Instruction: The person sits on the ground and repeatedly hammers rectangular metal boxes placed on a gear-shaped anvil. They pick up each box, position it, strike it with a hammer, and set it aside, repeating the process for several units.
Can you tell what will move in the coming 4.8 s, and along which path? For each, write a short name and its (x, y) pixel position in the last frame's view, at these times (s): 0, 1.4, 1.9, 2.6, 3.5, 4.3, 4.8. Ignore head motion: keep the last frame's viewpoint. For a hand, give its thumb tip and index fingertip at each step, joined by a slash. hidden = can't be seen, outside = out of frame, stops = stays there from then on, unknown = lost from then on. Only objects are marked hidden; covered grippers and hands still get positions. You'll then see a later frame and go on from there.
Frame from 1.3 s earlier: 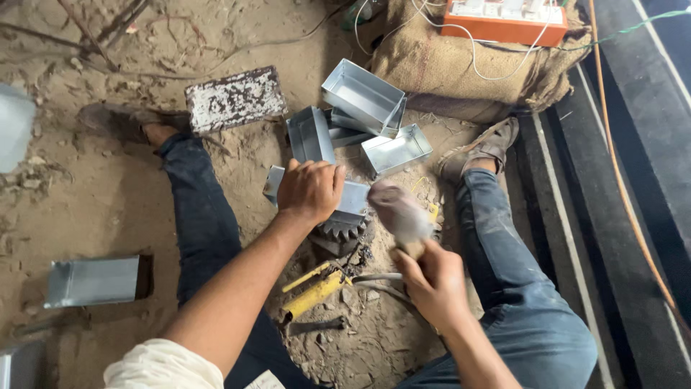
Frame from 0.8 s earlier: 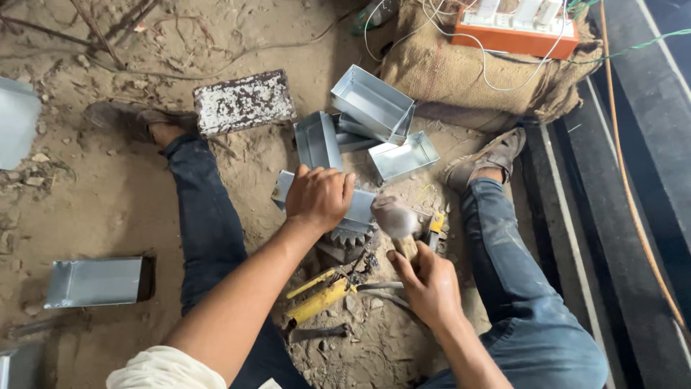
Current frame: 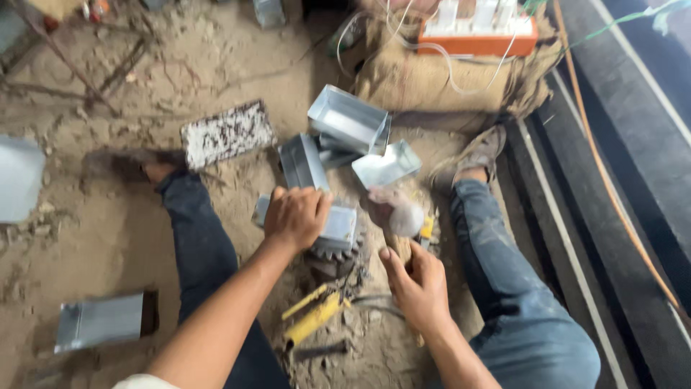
wooden-handled hammer: (396, 227) (424, 229) (433, 220) (404, 240) (391, 241) (388, 218) (419, 236)
rectangular sheet-metal box: (306, 220) (250, 249) stops
rectangular sheet-metal box: (349, 120) (349, 110) (331, 155) (311, 219) (310, 224) (309, 223) (321, 188)
left hand: (330, 195)/(320, 208) (337, 131)/(340, 126) (314, 166)/(320, 158) (328, 189)/(316, 212) (334, 193)/(322, 209) (332, 192)/(319, 215) (301, 155)/(301, 185)
right hand: (384, 252)/(392, 268) (408, 247)/(414, 252) (416, 242)/(421, 255) (403, 260)/(396, 275) (387, 257)/(386, 265) (381, 230)/(384, 248) (415, 242)/(406, 262)

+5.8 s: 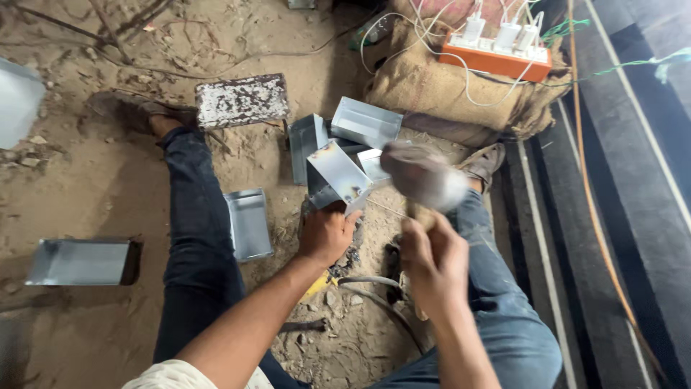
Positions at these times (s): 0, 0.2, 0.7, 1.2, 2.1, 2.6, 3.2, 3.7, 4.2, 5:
wooden-handled hammer: (423, 200) (404, 192) (402, 193) (428, 179) (390, 196) (379, 219) (442, 248) (390, 218) (403, 189) (393, 183)
rectangular sheet-metal box: (338, 178) (341, 175) (343, 178) (344, 169) (344, 171) (348, 173) (346, 201) (334, 200) (338, 200) (332, 203)
left hand: (362, 210)/(347, 221) (362, 208)/(348, 214) (364, 210)/(351, 220) (365, 207)/(348, 219) (369, 210)/(354, 223) (364, 209)/(355, 217) (301, 182)/(322, 194) (313, 173)/(315, 158) (310, 171)/(319, 167) (307, 169)/(316, 167)
right hand: (407, 219)/(403, 222) (394, 216)/(403, 238) (400, 214)/(409, 229) (420, 203)/(417, 221) (383, 229)/(411, 243) (381, 248)/(399, 251) (435, 263)/(427, 280) (387, 242)/(387, 250) (393, 212)/(408, 232) (394, 206)/(402, 226)

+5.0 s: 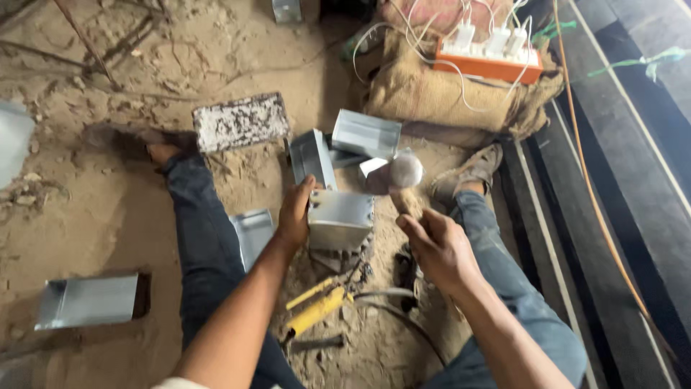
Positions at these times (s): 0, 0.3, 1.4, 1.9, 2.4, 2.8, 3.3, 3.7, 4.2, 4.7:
wooden-handled hammer: (404, 198) (423, 259) (395, 228) (384, 227) (386, 236) (362, 251) (364, 256) (414, 245) (409, 243) (388, 239)
rectangular sheet-metal box: (340, 219) (334, 221) (318, 189) (323, 192) (326, 197) (325, 188) (330, 189) (324, 189) (313, 210) (316, 212)
left hand: (314, 188)/(321, 184) (329, 205)/(329, 210) (344, 235)/(338, 237) (349, 235)/(346, 239) (349, 237)/(344, 236) (340, 239)/(338, 242) (341, 239)/(347, 222) (316, 188)/(312, 175) (343, 181)/(338, 196) (344, 186)/(337, 198)
right hand: (407, 220)/(416, 240) (418, 266)/(416, 285) (387, 247)/(391, 254) (381, 250)/(395, 264) (377, 255)/(396, 272) (359, 269)/(382, 279) (358, 274)/(368, 278) (403, 259)/(403, 266) (406, 259)/(400, 264) (382, 260)/(394, 273)

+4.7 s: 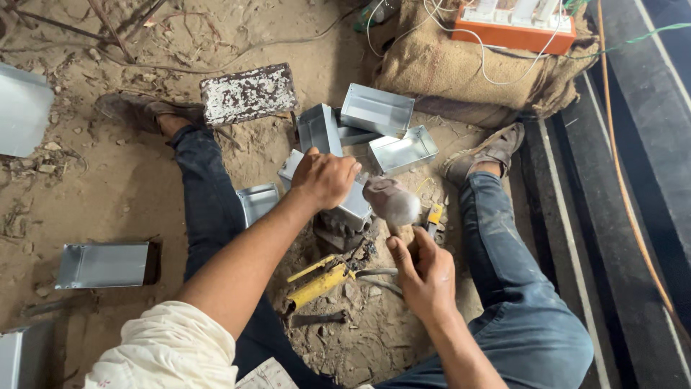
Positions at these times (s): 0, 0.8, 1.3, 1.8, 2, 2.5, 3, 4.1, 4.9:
wooden-handled hammer: (397, 219) (394, 214) (408, 195) (426, 219) (438, 216) (431, 219) (427, 221) (401, 219) (414, 199)
left hand: (357, 164)/(349, 176) (359, 164)/(350, 179) (357, 165)/(347, 183) (358, 163)/(342, 179) (356, 160)/(337, 175) (352, 182)/(358, 152) (337, 186)/(356, 165) (345, 182)/(358, 173) (339, 194)/(356, 177)
right hand: (389, 240)/(402, 255) (392, 229)/(411, 247) (399, 216)/(412, 236) (421, 230)/(420, 247) (430, 226)/(424, 240) (424, 226)/(419, 240) (422, 231)/(417, 244) (395, 231)/(411, 249) (408, 219)/(407, 234)

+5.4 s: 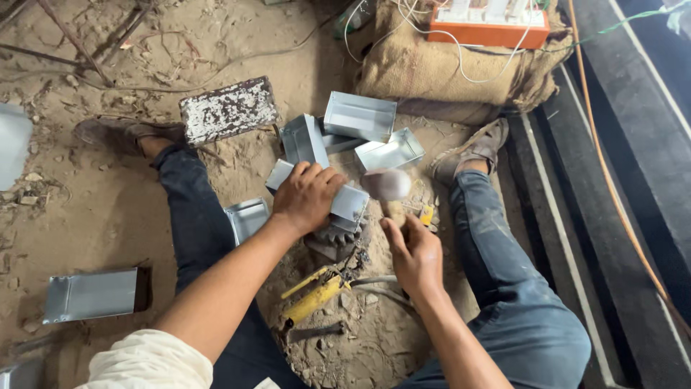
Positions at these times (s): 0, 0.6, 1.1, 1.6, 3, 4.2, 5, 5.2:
wooden-handled hammer: (392, 205) (424, 212) (404, 208) (384, 208) (374, 233) (417, 224) (395, 219) (383, 216)
rectangular sheet-metal box: (317, 193) (307, 180) (311, 188) (312, 187) (307, 189) (296, 204) (328, 197) (331, 196)
left hand: (330, 186)/(342, 177) (325, 172)/(309, 141) (332, 176)/(329, 163) (335, 177)/(331, 163) (335, 177)/(331, 174) (285, 215)/(275, 196) (307, 218)/(304, 187) (313, 214)/(300, 191)
right hand: (386, 219)/(400, 236) (419, 219)/(412, 237) (396, 227)/(404, 247) (378, 225)/(390, 236) (375, 254)/(381, 244) (402, 236)/(405, 247) (391, 232)/(391, 240) (378, 231)/(390, 243)

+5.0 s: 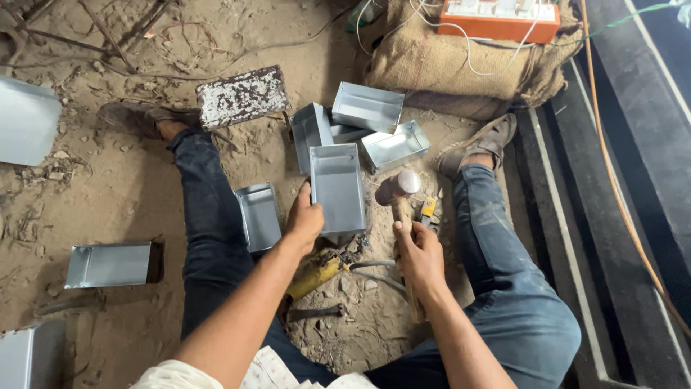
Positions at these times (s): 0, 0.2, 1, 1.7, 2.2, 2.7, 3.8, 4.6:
left hand: (316, 208)/(314, 179) (322, 206)/(311, 183) (313, 206)/(312, 195) (331, 212)/(315, 199) (321, 204)/(314, 205) (307, 220)/(302, 209) (294, 232)/(301, 238) (348, 319)/(346, 317)

